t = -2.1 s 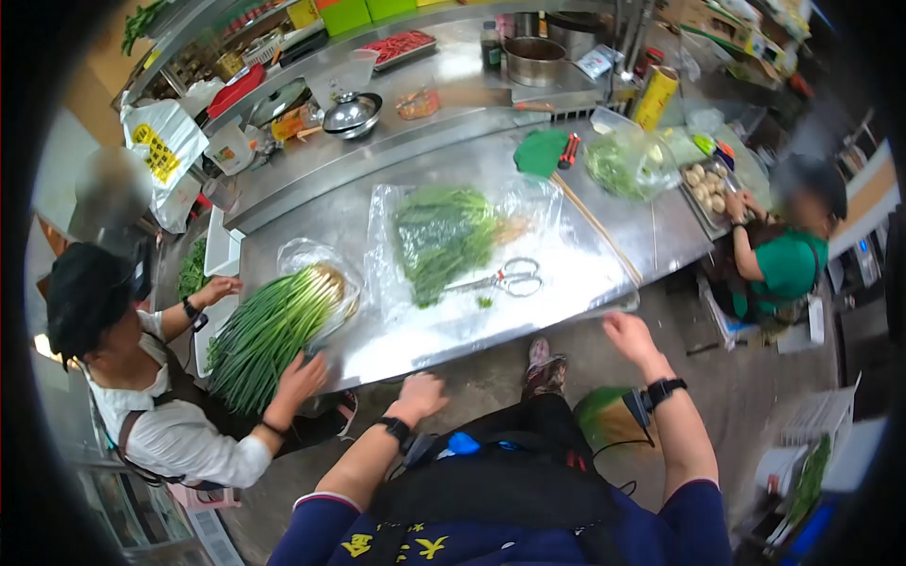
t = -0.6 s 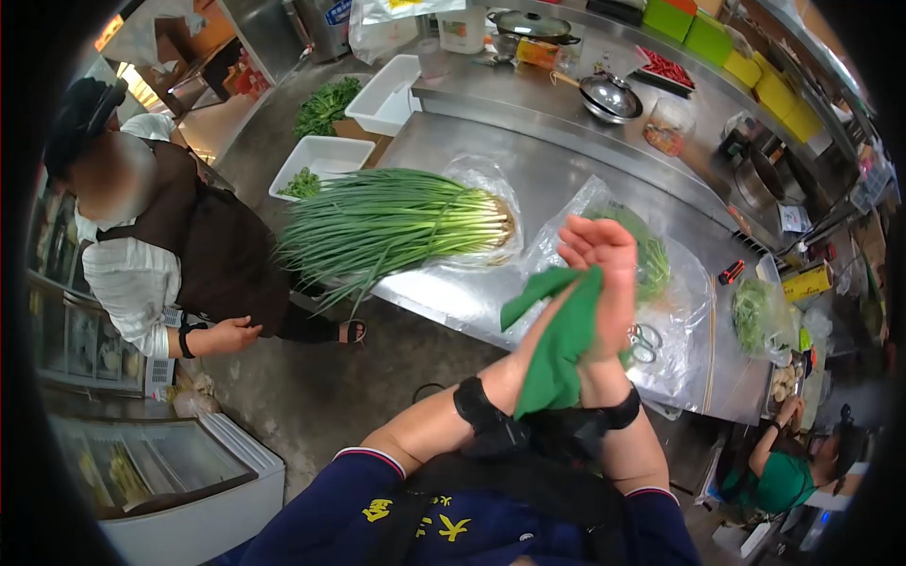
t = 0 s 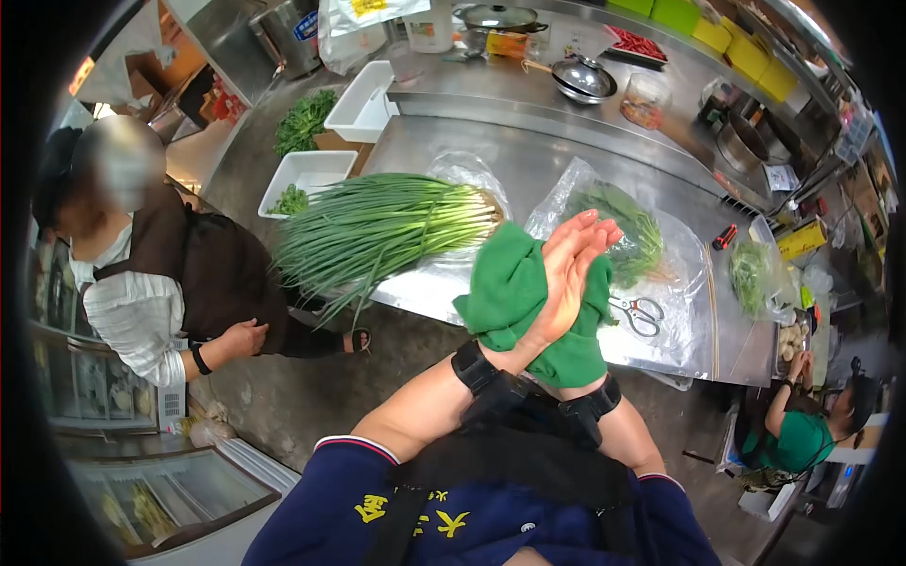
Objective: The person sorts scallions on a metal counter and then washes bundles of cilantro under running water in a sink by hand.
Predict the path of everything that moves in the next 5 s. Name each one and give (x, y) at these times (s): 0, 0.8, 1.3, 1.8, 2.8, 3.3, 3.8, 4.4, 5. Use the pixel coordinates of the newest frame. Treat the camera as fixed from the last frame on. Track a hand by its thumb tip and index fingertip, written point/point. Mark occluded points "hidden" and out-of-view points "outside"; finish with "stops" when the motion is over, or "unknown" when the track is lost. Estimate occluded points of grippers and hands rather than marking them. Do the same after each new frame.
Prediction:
green cloth: (527, 300) (575, 265) (517, 108) stops
small bunch of scallions: hidden hidden hidden hidden hidden hidden hidden (401, 198) (405, 176)
left hand: (577, 227)/(594, 213) (556, 281)/(552, 255) (418, 246)/(419, 238) (408, 214)/(406, 210) (422, 205)/(429, 198) (435, 216)/(435, 212) (433, 190)/(434, 181) (425, 198)/(427, 186) (425, 178)/(426, 166)
right hand: (591, 270)/(559, 249) (552, 262)/(540, 234) (602, 119)/(611, 124) (477, 211)/(474, 205) (486, 206)/(484, 201) (477, 202)/(476, 199) (486, 192)/(484, 190) (484, 193)/(482, 189) (498, 195)/(499, 192)

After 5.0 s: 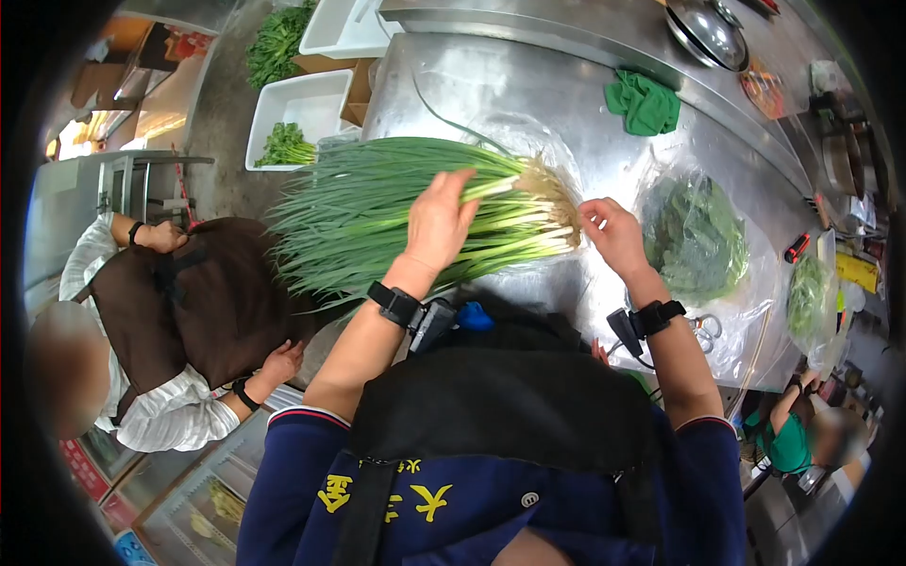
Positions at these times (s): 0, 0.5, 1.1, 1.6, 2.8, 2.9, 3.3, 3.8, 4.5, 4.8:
small bunch of scallions: (442, 201) (446, 219) (455, 226) (450, 224) (454, 225) (453, 224) (459, 228) (453, 216) stops
left hand: (474, 199)/(475, 179) (499, 213)/(487, 207) (512, 228)/(505, 215) (506, 217)/(494, 202) (509, 218)/(501, 215) (507, 218)/(501, 213) (517, 229)/(509, 218) (510, 213)/(508, 200) (510, 204)/(507, 199) (515, 213)/(511, 205)
right hand: (584, 217)/(584, 209) (564, 214)/(563, 204) (565, 223)/(567, 214) (564, 241)/(564, 239) (553, 236)/(554, 229) (553, 236)/(553, 228) (549, 217)/(545, 200) (583, 224)/(582, 217) (576, 251)/(571, 241) (566, 247)/(564, 237)

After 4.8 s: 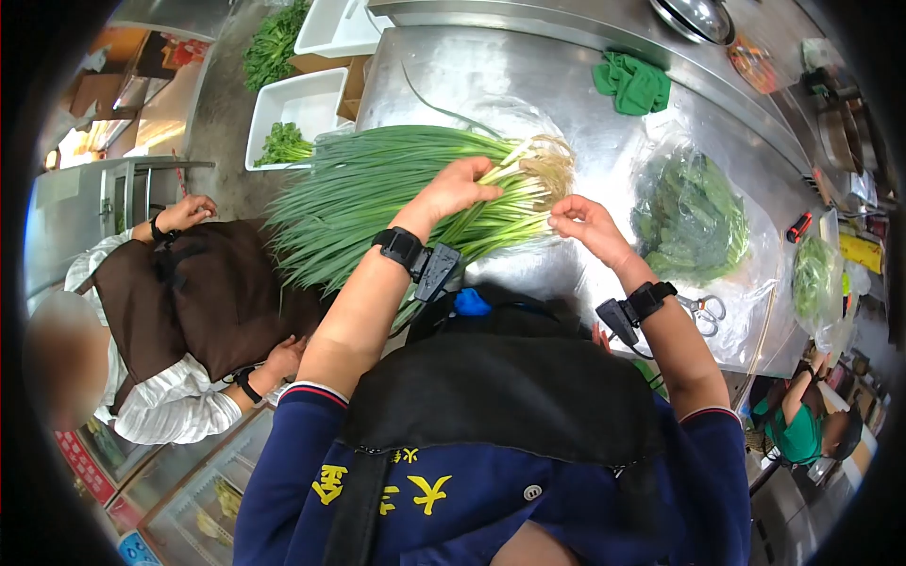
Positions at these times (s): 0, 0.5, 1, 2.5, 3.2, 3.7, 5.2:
small bunch of scallions: (446, 192) (445, 196) (450, 197) (455, 203) (430, 207) (454, 216) (452, 208)
left hand: (503, 189)/(500, 183) (497, 194)/(498, 185) (507, 193)/(494, 179) (500, 208)/(498, 184) (483, 193)/(478, 185) (504, 218)/(504, 208) (501, 210)/(492, 182)
right hand: (558, 224)/(555, 213) (552, 222)/(548, 209) (545, 251)/(543, 242) (589, 201)/(575, 206) (552, 231)/(547, 228) (541, 217)/(543, 211) (556, 235)/(557, 219)

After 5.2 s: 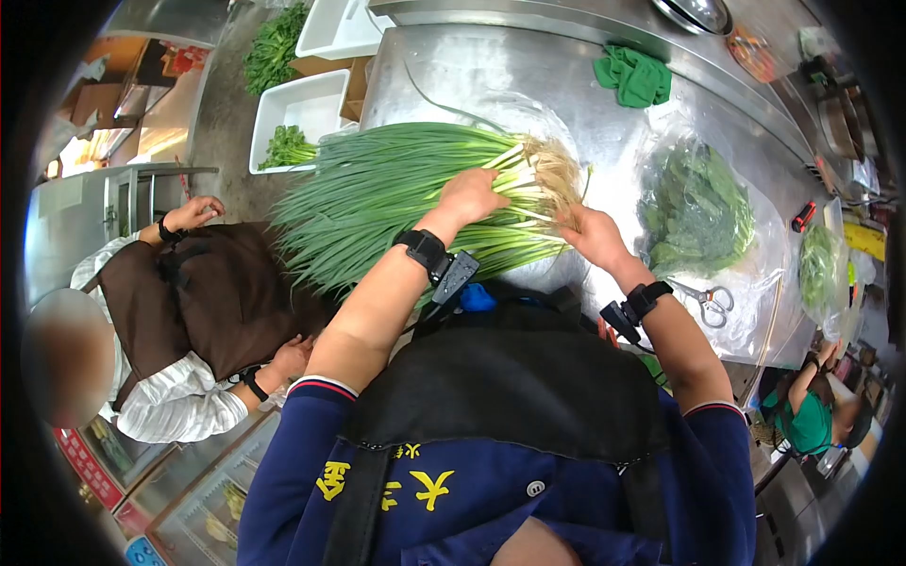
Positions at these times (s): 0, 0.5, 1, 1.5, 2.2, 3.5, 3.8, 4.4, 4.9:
small bunch of scallions: (459, 202) (458, 199) (458, 199) (455, 200) (286, 235) (491, 57) (481, 49) stops
left hand: (508, 203)/(498, 176) (507, 196)/(502, 183) (506, 200)/(502, 186) (505, 204)/(503, 191) (288, 260)/(316, 211) (563, 56)/(564, 38) (517, 77)/(518, 46) (458, 221)/(457, 194) (492, 212)/(488, 183)
right hand: (563, 228)/(563, 212) (541, 234)/(538, 234) (535, 218)/(535, 215) (535, 211)/(539, 194) (498, 218)/(482, 181) (508, 205)/(483, 180) (510, 202)/(486, 173) (523, 189)/(514, 168) (542, 184)/(537, 172)

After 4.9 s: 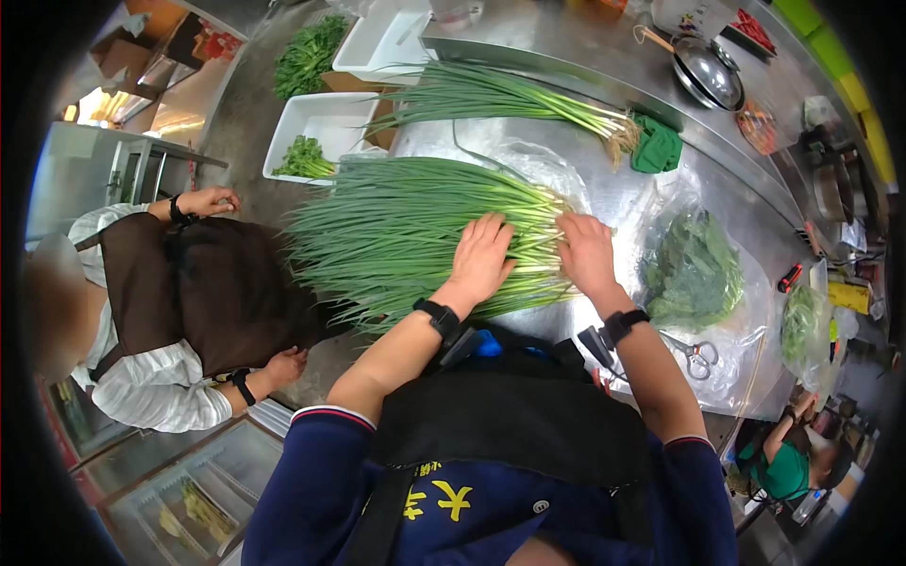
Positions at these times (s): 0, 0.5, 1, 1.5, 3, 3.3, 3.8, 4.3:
left hand: (513, 255)/(514, 227) (512, 260)/(510, 235) (521, 232)/(525, 223) (519, 220)/(525, 203) (506, 225)/(515, 217) (504, 222)/(516, 204) (501, 229)/(505, 220) (502, 226)/(510, 213)
right hand: (563, 234)/(560, 223) (563, 226)/(562, 219) (567, 219)/(567, 217) (568, 220)/(567, 211) (552, 220)/(553, 217) (551, 229)/(552, 224) (550, 219)/(543, 217) (549, 231)/(552, 227)

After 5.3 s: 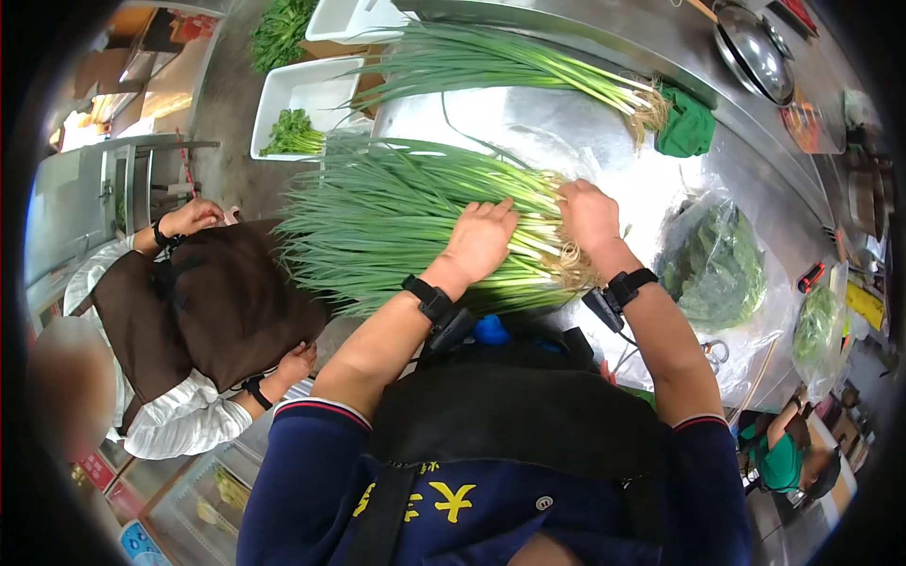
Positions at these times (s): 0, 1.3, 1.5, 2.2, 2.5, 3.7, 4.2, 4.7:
right hand: (563, 198)/(564, 195) (560, 236)/(556, 228) (554, 226)/(551, 215) (551, 205)/(544, 199) (545, 181)/(542, 175) (557, 185)/(554, 182) (553, 177)/(554, 170) (538, 220)/(538, 198)

